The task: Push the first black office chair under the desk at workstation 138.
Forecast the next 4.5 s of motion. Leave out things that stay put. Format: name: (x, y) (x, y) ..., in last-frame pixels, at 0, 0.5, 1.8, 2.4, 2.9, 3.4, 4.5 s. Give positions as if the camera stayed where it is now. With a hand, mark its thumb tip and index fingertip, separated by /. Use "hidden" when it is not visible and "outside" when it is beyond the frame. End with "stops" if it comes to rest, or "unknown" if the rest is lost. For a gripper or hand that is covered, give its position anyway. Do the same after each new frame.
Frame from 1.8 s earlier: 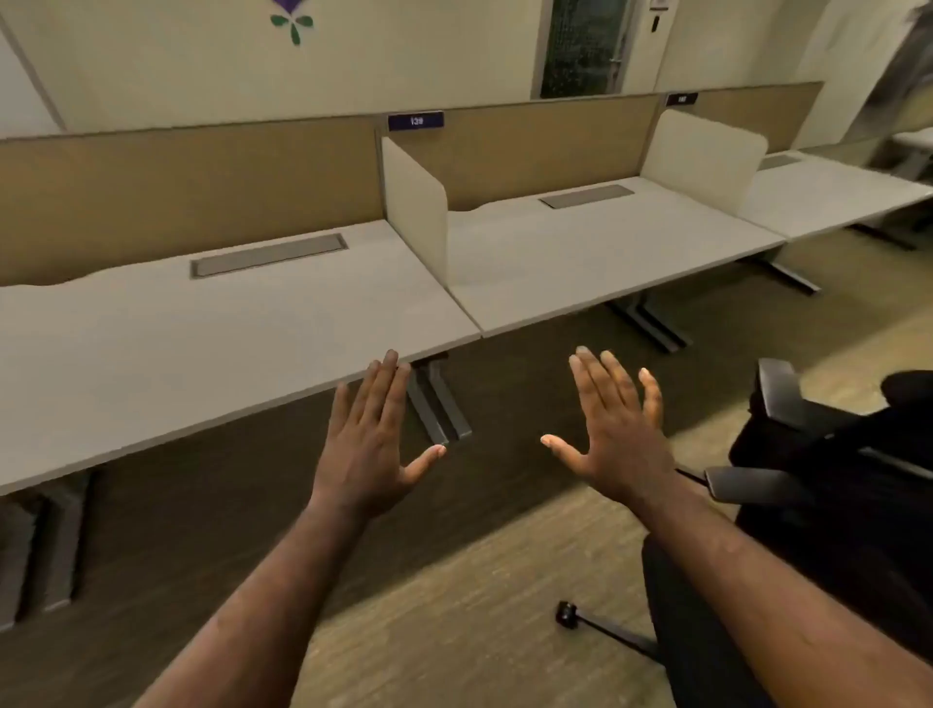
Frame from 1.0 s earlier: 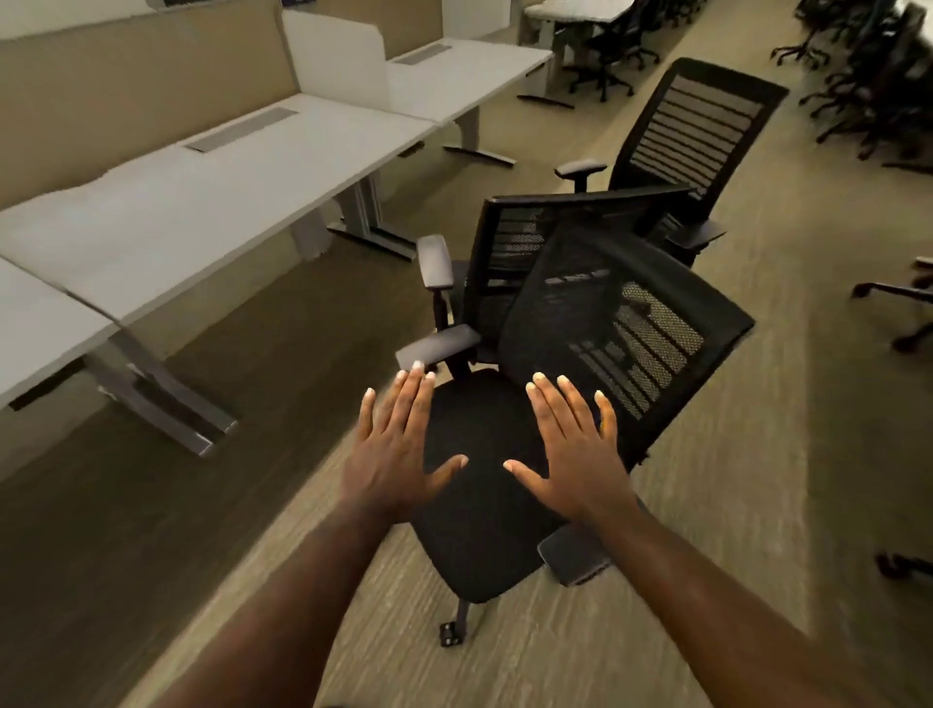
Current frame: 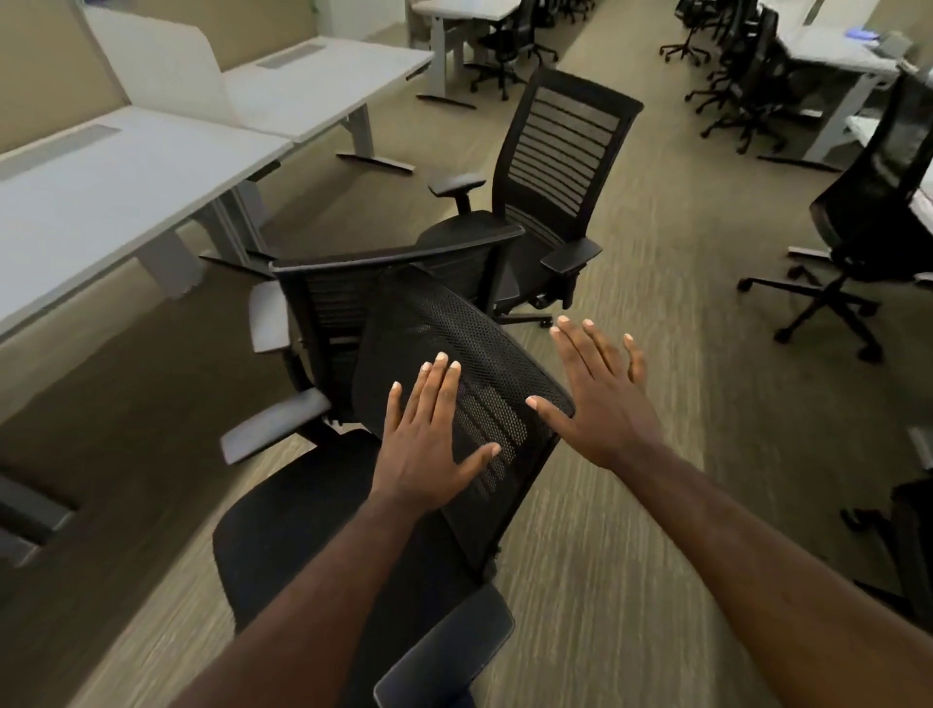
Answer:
black mesh-back office chair: (386, 496) (386, 496) (405, 497) (341, 521) (283, 572) (223, 660) outside
left hand: (496, 440)/(451, 363) (505, 371)/(439, 331) (526, 381)/(455, 364) (461, 481)/(368, 449) (392, 599)/(318, 556) outside/(212, 670) outside
right hand: (534, 396)/(559, 331) (500, 321)/(491, 273) (438, 332)/(399, 319) (399, 401)/(356, 381) (347, 458)/(305, 448) (245, 534)/(212, 526) outside

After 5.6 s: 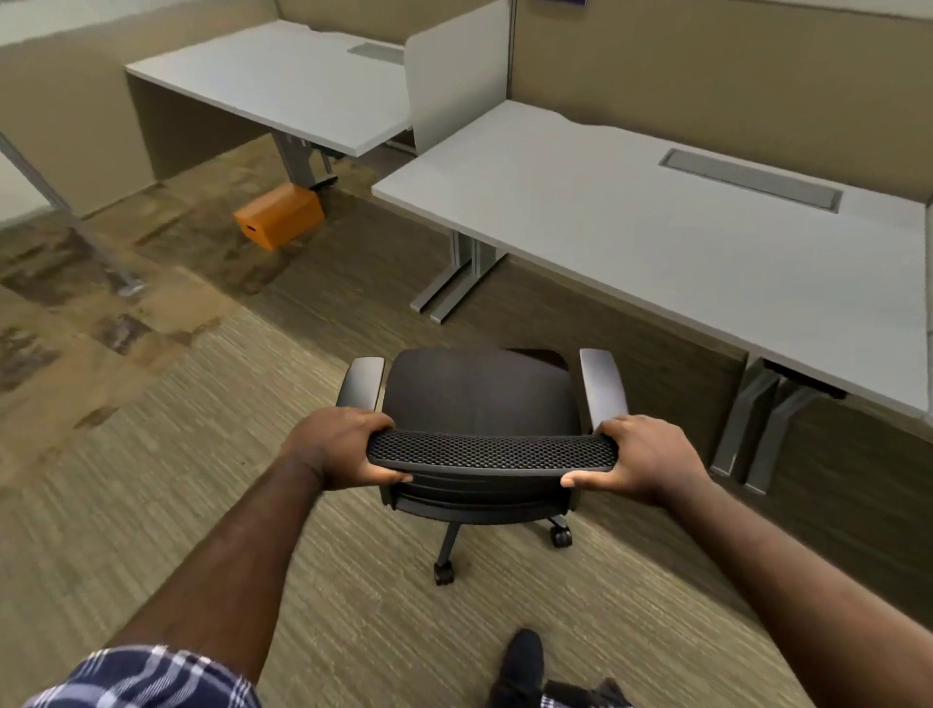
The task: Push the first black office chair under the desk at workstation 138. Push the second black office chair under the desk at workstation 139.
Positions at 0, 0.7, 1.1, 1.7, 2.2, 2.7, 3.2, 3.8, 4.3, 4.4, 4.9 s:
black mesh-back office chair: (481, 455) (429, 298) (414, 266) (426, 231) (414, 216) (396, 215) (540, 349) stops
left hand: (408, 475)/(395, 430) (377, 298)/(373, 282) (367, 258)/(368, 246) (375, 219)/(380, 211) (376, 200)/(381, 195) (368, 192)/(394, 196) (443, 245)/(505, 226) (577, 471)/(695, 477) outside outside outside
right hand: (561, 477)/(596, 450) (476, 311)/(520, 315) (452, 277)/(497, 287) (448, 234)/(490, 250) (442, 218)/(484, 236) (441, 214)/(495, 222) (479, 277)/(556, 296) (607, 560)/(711, 656) outside outside unknown

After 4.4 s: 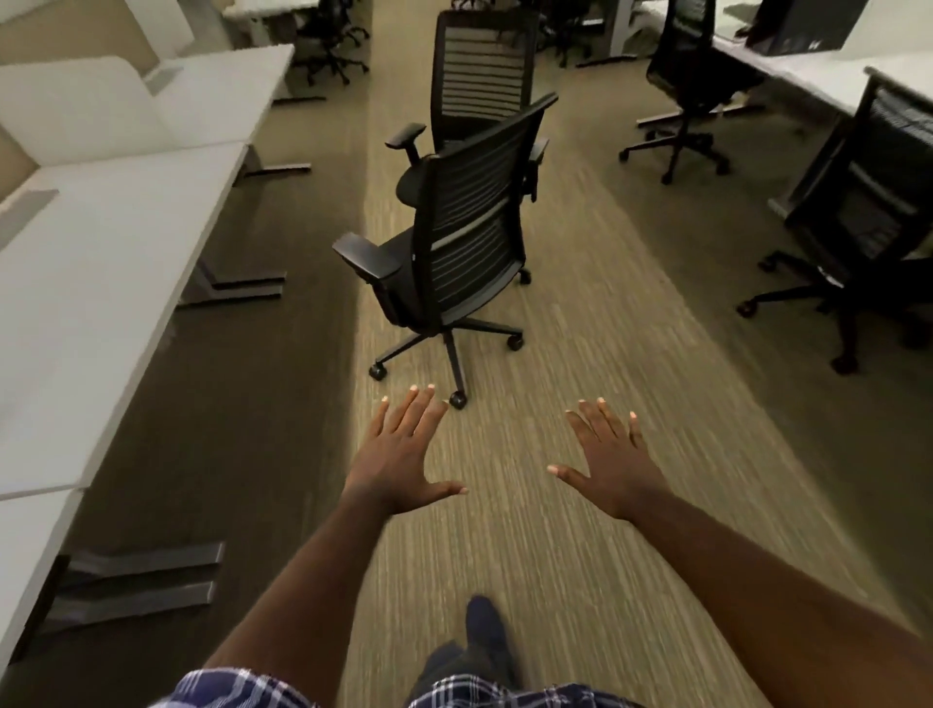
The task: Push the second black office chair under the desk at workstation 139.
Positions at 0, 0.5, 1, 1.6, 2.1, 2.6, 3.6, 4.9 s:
black mesh-back office chair: (445, 248) (445, 248) (445, 248) (465, 250) (456, 256) (461, 261) (458, 274) (492, 306)
left hand: (466, 483)/(442, 395) (510, 319)/(498, 256) (552, 216)/(532, 170) (515, 153)/(479, 124) (503, 127)/(467, 150) (513, 135)/(479, 158) (518, 144)/(488, 170) (595, 183)/(562, 211)
right hand: (552, 462)/(572, 404) (578, 323)/(604, 286) (612, 215)/(625, 191) (553, 136)/(556, 111) (527, 122)/(523, 112) (535, 126)/(534, 121) (539, 129)/(536, 126) (612, 162)/(591, 159)

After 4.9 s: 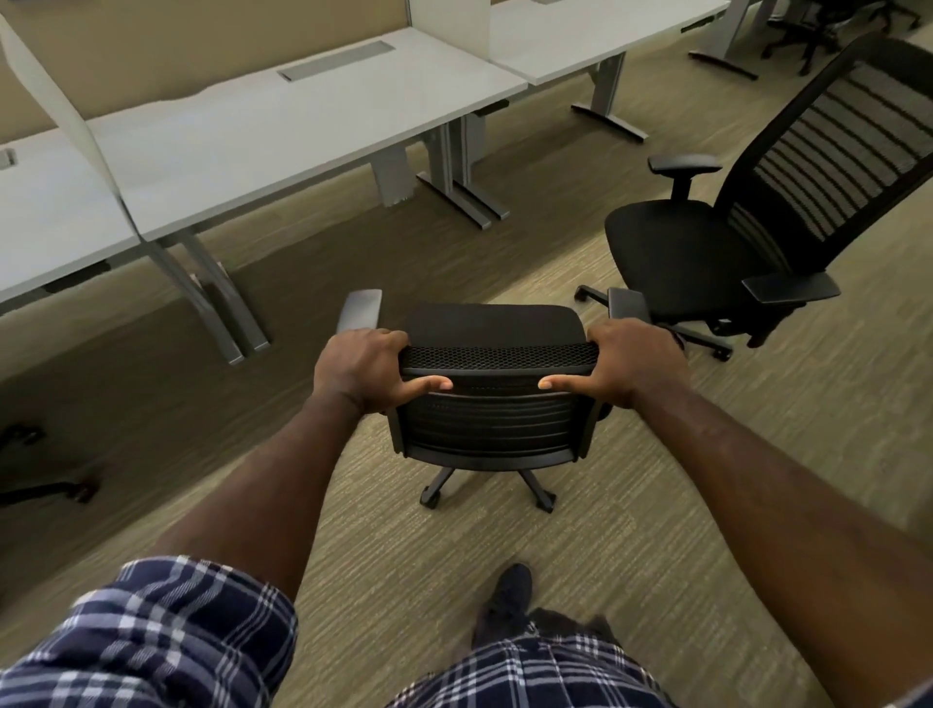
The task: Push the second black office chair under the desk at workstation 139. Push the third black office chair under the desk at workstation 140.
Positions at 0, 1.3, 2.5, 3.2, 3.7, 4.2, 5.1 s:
black mesh-back office chair: (493, 391) (465, 348) (369, 277) (336, 249) (320, 247) (321, 255) (371, 226)
left hand: (449, 380)/(398, 369) (457, 306)/(400, 318) (326, 182)/(284, 201) (293, 133)/(258, 155) (262, 120)/(231, 140) (247, 120)/(218, 138) (391, 120)/(380, 91)
right hand: (537, 383)/(589, 356) (527, 290)/(556, 267) (382, 170)/(410, 158) (336, 117)/(360, 112) (306, 102)/(331, 100) (295, 107)/(323, 104) (418, 125)/(452, 104)

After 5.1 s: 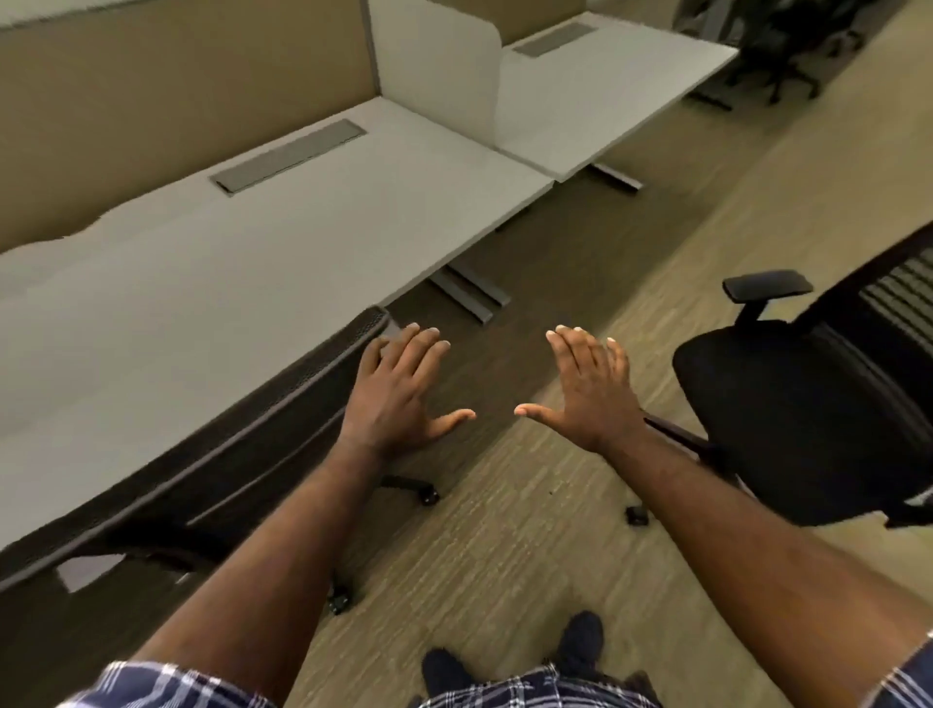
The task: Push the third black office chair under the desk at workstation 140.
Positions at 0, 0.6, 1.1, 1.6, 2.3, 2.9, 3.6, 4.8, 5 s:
left hand: (472, 413)/(440, 343) (853, 492)/(857, 420) outside outside outside outside outside outside outside
right hand: (517, 406)/(556, 340) outside outside outside outside outside outside outside outside

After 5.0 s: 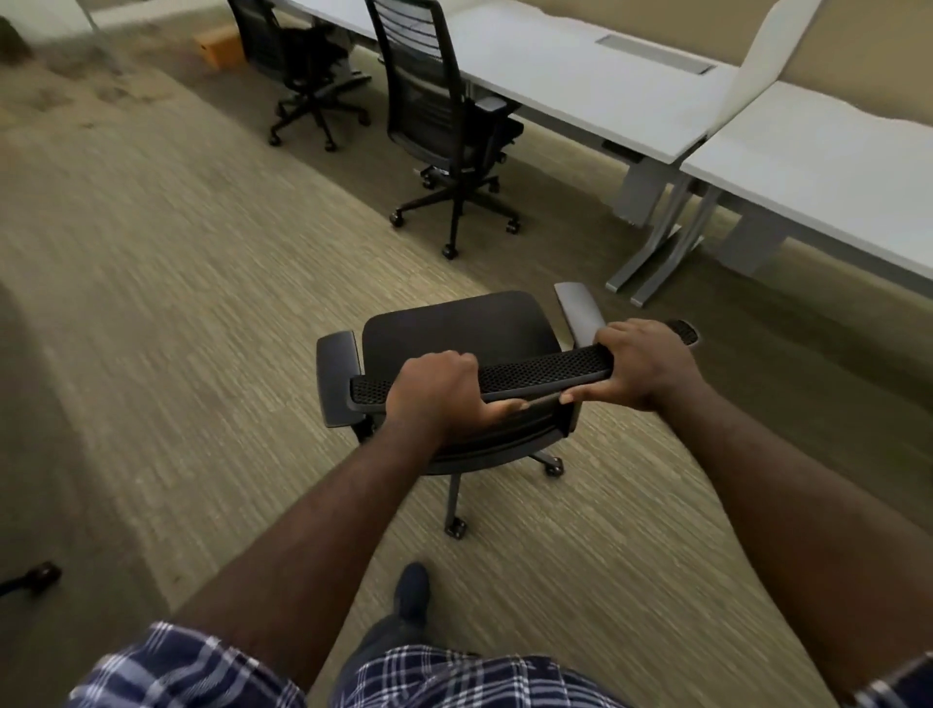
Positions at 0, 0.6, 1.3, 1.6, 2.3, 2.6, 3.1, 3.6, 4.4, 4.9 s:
black mesh-back office chair: (474, 387) (482, 379) (524, 354) (553, 352) (637, 345) (678, 329) (730, 303) (762, 276) (796, 269) (807, 278)
left hand: (527, 403)/(463, 384) (530, 372)/(466, 348) (509, 319)/(477, 292) (526, 302)/(505, 276) (653, 266)/(626, 246) (715, 248)/(683, 233) (799, 207)/(762, 193) (843, 170)/(805, 162) (909, 146)/(864, 142) outside/(885, 154)
right hand: (559, 394)/(596, 364) (560, 366)/(607, 345) (548, 327)/(603, 332) (563, 320)/(621, 333) (692, 281)/(743, 304) (751, 266)/(798, 287) (836, 220)/(878, 243) (877, 181)/(915, 203) outside outside

